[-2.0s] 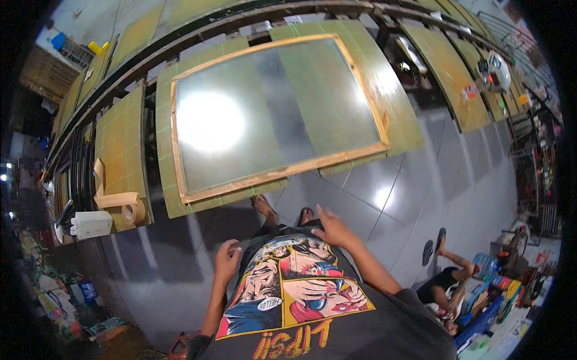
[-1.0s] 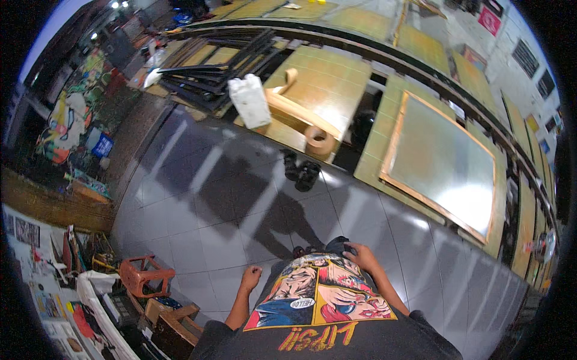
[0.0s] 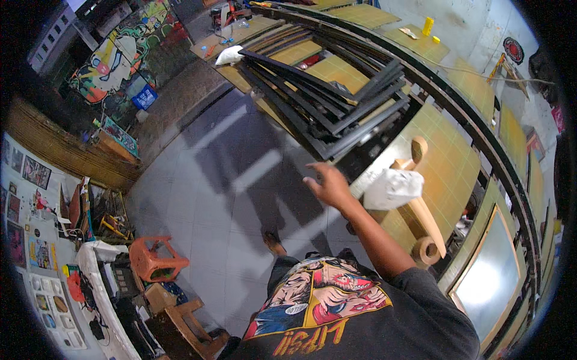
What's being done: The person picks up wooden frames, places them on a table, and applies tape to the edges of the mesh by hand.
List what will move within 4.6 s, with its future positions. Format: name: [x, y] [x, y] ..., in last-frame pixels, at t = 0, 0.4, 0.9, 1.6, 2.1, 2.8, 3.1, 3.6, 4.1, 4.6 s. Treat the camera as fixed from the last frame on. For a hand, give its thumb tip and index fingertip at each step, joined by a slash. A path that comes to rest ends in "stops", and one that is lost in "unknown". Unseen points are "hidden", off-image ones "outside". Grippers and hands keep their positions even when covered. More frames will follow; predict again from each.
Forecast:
bunch of smaller black wooden frames: [320, 79] [320, 79] [320, 79] [319, 63] [311, 59] [327, 67] [326, 52] [332, 54] [330, 70] [339, 52]
left hand: [261, 306]/[260, 308] [205, 228]/[205, 226] [230, 140]/[232, 137] [274, 74]/[282, 65] [279, 66]/[285, 60] [269, 59]/[273, 56] [264, 39]/[271, 32] [268, 42]/[276, 37] [274, 69]/[290, 63] [289, 36]/[305, 31]
right hand: [307, 180]/[311, 166] [320, 148]/[326, 134] [321, 150]/[329, 139] [319, 96]/[328, 87] [322, 85]/[333, 78] [301, 90]/[312, 80] [291, 110]/[301, 102] [313, 105]/[320, 109] [300, 133]/[305, 136] [302, 139]/[307, 141]

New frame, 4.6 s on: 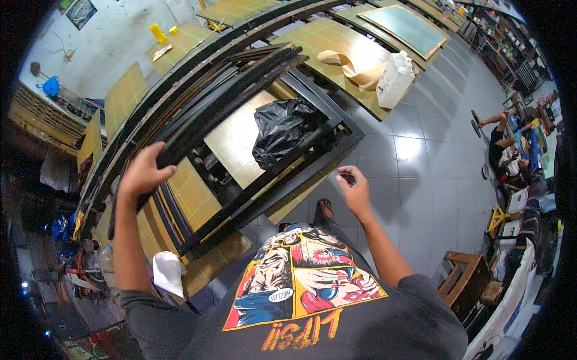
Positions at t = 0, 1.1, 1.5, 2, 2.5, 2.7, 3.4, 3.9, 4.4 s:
bunch of smaller black wooden frames: [198, 112] [51, 274] hidden outside outside outside outside outside outside
right hand: [338, 178]/[340, 172] [277, 201]/[271, 193] [273, 244]/[266, 244] outside outside outside outside outside outside

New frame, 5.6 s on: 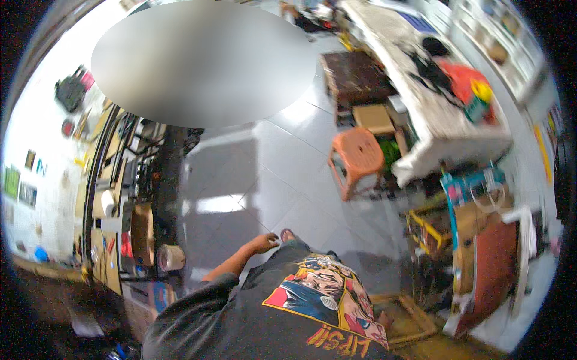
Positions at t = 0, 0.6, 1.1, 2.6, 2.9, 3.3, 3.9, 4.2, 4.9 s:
bunch of large black wooden frames: [135, 162] [135, 162] [135, 162] [142, 168] [139, 173] [140, 167] [144, 167] [142, 168] [135, 165]
left hand: [278, 245]/[276, 238] [231, 214]/[230, 213] [200, 199]/[198, 202] [131, 147]/[125, 148] [125, 146]/[122, 148] [131, 141]/[128, 142] [138, 145]/[134, 145] [138, 144]/[133, 145] [126, 140]/[123, 143]
right hand: [381, 303]/[393, 305] [330, 198]/[335, 195] [295, 133]/[299, 131] [140, 107]/[144, 107] [135, 113]/[140, 113] [144, 109]/[145, 106] [148, 111]/[148, 106] [146, 109]/[147, 105] [135, 101]/[138, 102]

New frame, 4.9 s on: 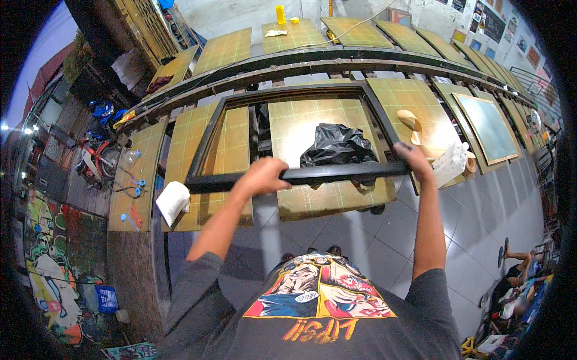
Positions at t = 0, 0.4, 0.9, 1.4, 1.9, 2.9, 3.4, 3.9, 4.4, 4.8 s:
bunch of large black wooden frames: [296, 133] [308, 102] [329, 108] [324, 102] [425, 144] [548, 253] [543, 162] [523, 135] [508, 129] [505, 128]
left hand: [287, 187]/[280, 175] [271, 127]/[269, 113] [269, 125]/[266, 111] [276, 180]/[276, 170] [284, 262]/[290, 242] [511, 290]/[516, 285] [523, 199]/[523, 193] [513, 165]/[511, 158] [505, 161]/[502, 155] [505, 164]/[503, 151]
right hand: [397, 145]/[398, 145] [418, 124]/[404, 120] [397, 107]/[386, 109] [377, 96]/[384, 91] [481, 287]/[508, 226] unknown

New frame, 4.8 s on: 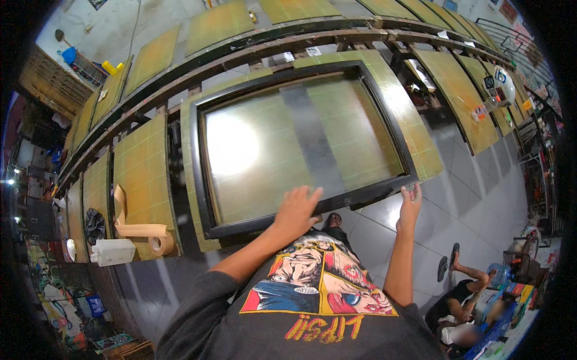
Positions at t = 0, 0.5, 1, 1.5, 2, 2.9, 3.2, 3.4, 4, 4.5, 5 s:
bunch of large black wooden frames: [299, 146] [303, 147] [299, 144] [296, 143] [299, 144] [290, 129] [273, 120] [249, 111] [121, 253] [119, 351] outside
left hand: [316, 218]/[315, 191] [196, 190]/[189, 190] [210, 189]/[208, 188] [213, 192]/[208, 188] [212, 192]/[204, 190] [195, 190]/[182, 182] [182, 196]/[173, 185] [171, 213]/[154, 203] [146, 342]/[144, 341] unknown
right hand: [405, 187]/[415, 182] [392, 153]/[400, 143] [399, 152]/[405, 143] [401, 152]/[406, 145] [399, 151]/[404, 143] [400, 141]/[404, 135] [421, 134]/[423, 124] [439, 111]/[439, 103] [361, 146]/[358, 115] [169, 316]/[158, 302] [106, 250]/[99, 242]

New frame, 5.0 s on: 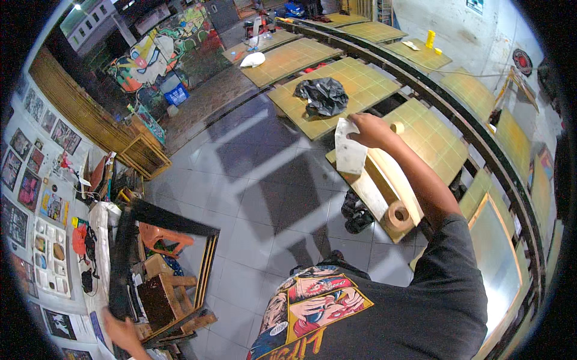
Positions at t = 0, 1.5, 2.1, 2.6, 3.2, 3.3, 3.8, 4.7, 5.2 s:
bunch of large black wooden frames: [162, 274] [202, 163] [222, 140] [224, 131] [223, 138] [224, 143] [230, 156] [216, 154] [230, 146]
white plastic jug: [350, 147] [302, 53] [291, 44] stops
black plastic bag: [322, 95] [322, 95] [329, 100] [285, 54] stops
brown tape roll with loose strip: [398, 217] [398, 217] [398, 217] [398, 217] [406, 209] [411, 222] [409, 158] [287, 67] [280, 57]
left hand: [122, 319]/[102, 305] [180, 176]/[175, 173] [198, 145]/[198, 141] [207, 138]/[208, 134] [217, 142]/[219, 137] [213, 145]/[215, 140] [200, 160]/[200, 153] [186, 165]/[186, 161] [200, 141]/[202, 138]
right hand: [354, 137]/[355, 121] [316, 56]/[316, 61] [331, 114]/[343, 107] [286, 63]/[296, 56] [393, 209]/[431, 208] [396, 223]/[435, 224] [407, 161]/[425, 155] [283, 69]/[289, 59] [256, 132]/[266, 126]

